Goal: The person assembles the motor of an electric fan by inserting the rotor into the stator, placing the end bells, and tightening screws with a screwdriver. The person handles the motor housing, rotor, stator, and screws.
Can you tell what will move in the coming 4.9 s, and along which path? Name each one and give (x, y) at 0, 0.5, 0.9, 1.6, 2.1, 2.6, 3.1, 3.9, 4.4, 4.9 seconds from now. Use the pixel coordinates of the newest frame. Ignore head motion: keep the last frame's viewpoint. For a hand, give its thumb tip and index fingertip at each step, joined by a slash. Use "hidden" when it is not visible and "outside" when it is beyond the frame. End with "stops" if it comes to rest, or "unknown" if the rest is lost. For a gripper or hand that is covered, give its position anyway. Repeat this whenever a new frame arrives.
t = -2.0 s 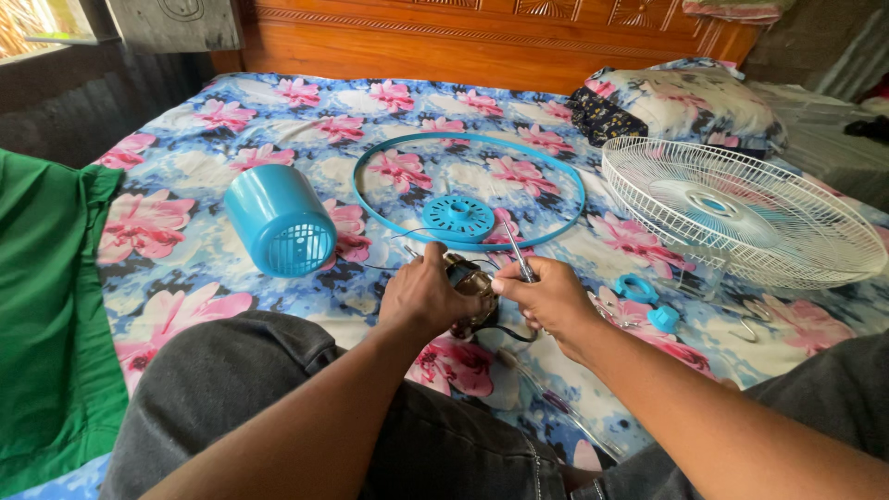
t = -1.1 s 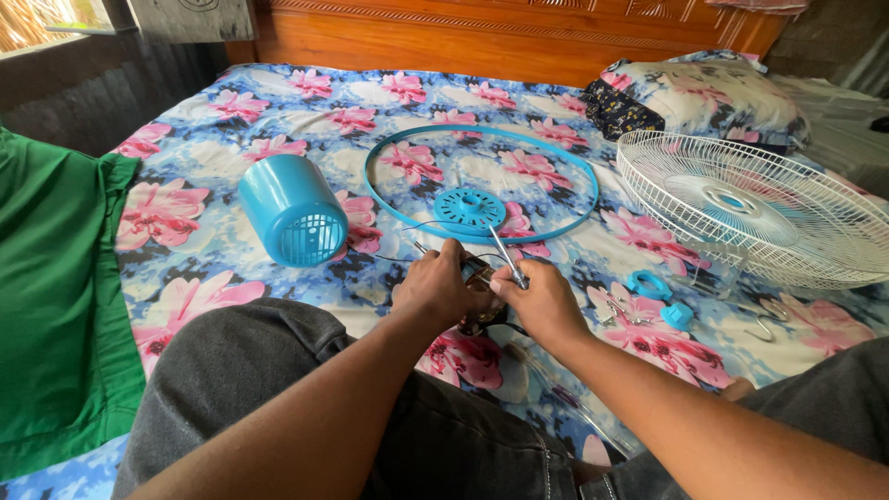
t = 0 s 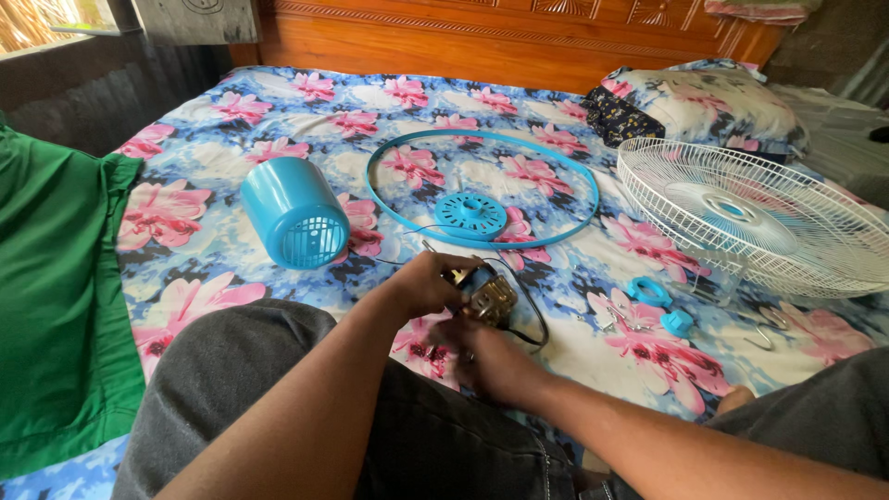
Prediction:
silver screwdriver: (465, 353) (489, 318) (508, 289) (506, 289) (539, 275) (466, 346) (469, 366) (518, 271) (532, 277) (605, 266)
left hand: (462, 303)/(480, 267) (459, 286)/(467, 259) (469, 282)/(468, 254) (497, 299)/(474, 266) (510, 323)/(477, 262) (492, 313)/(468, 263) (487, 315)/(468, 266) (487, 318)/(473, 270) (486, 321)/(472, 266) (490, 293)/(466, 268)
right hand: (458, 364)/(429, 334) (464, 330)/(467, 327) (468, 311)/(492, 278) (473, 313)/(486, 283) (512, 285)/(513, 299) (450, 373)/(442, 340) (472, 398)/(470, 389) (500, 293)/(502, 288) (496, 291)/(511, 283) (576, 283)/(573, 274)

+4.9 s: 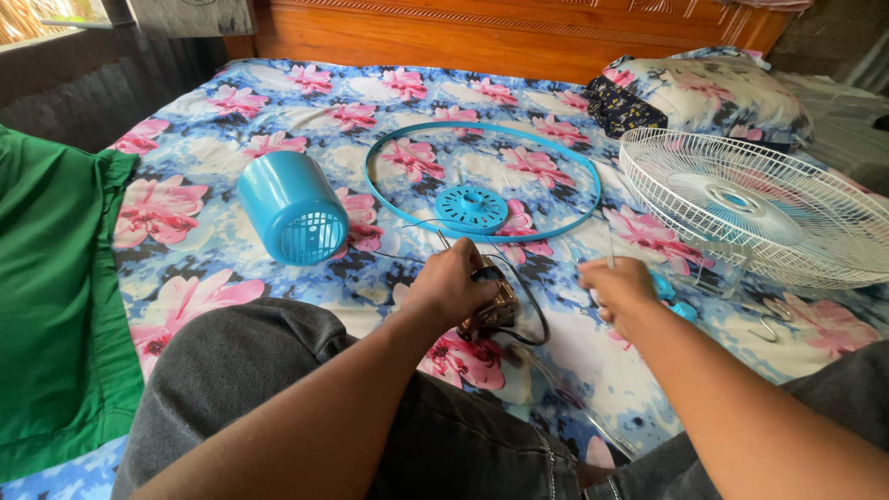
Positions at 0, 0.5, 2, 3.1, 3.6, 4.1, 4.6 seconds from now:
silver screwdriver: (611, 261) (580, 287) (554, 295) (517, 326) (515, 328) (522, 321) (524, 324)
right hand: (582, 279)/(579, 269) (561, 310)/(568, 309) (534, 281)/(528, 285) (522, 340)/(516, 351) (516, 342)/(513, 350) (523, 340)/(520, 337) (525, 337)/(525, 352)

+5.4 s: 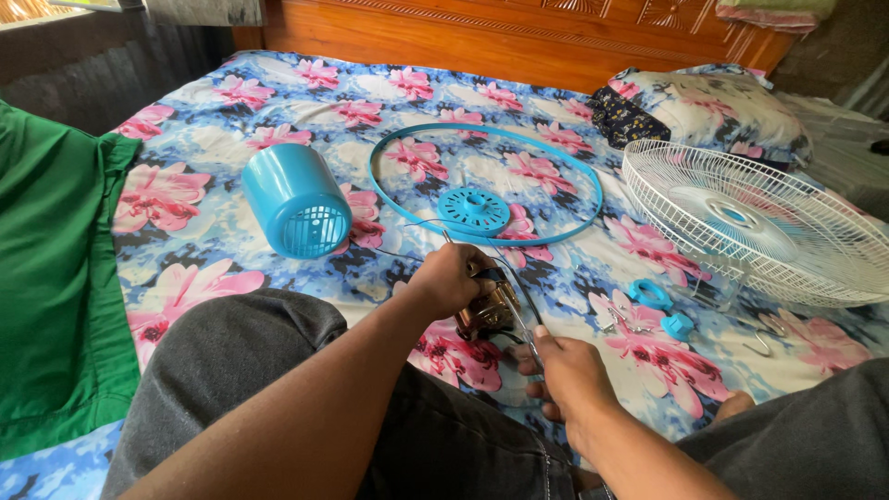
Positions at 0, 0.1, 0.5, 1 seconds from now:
right hand: (535, 336)/(519, 355) (521, 334)/(530, 353) (508, 339)/(524, 350) (521, 338)/(519, 356)

